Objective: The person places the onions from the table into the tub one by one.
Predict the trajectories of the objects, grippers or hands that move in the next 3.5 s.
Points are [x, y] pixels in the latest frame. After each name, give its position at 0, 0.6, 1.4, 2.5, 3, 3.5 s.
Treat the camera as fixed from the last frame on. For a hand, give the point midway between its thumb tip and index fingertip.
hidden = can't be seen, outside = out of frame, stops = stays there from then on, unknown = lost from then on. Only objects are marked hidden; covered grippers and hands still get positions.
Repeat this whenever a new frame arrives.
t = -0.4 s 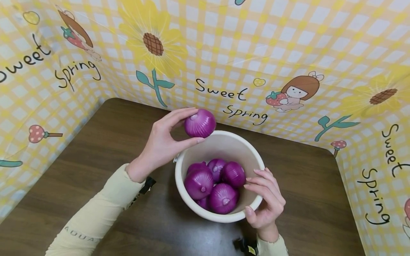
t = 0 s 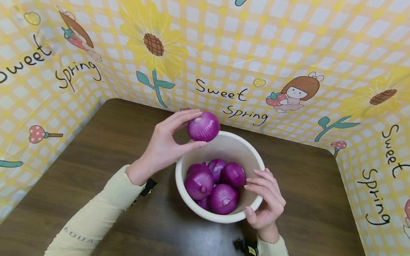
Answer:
purple onion: [204, 127] [211, 132] [215, 136] [220, 146] [221, 148] [216, 157]
left hand: [196, 130] [203, 136] [208, 140] [214, 149] stops

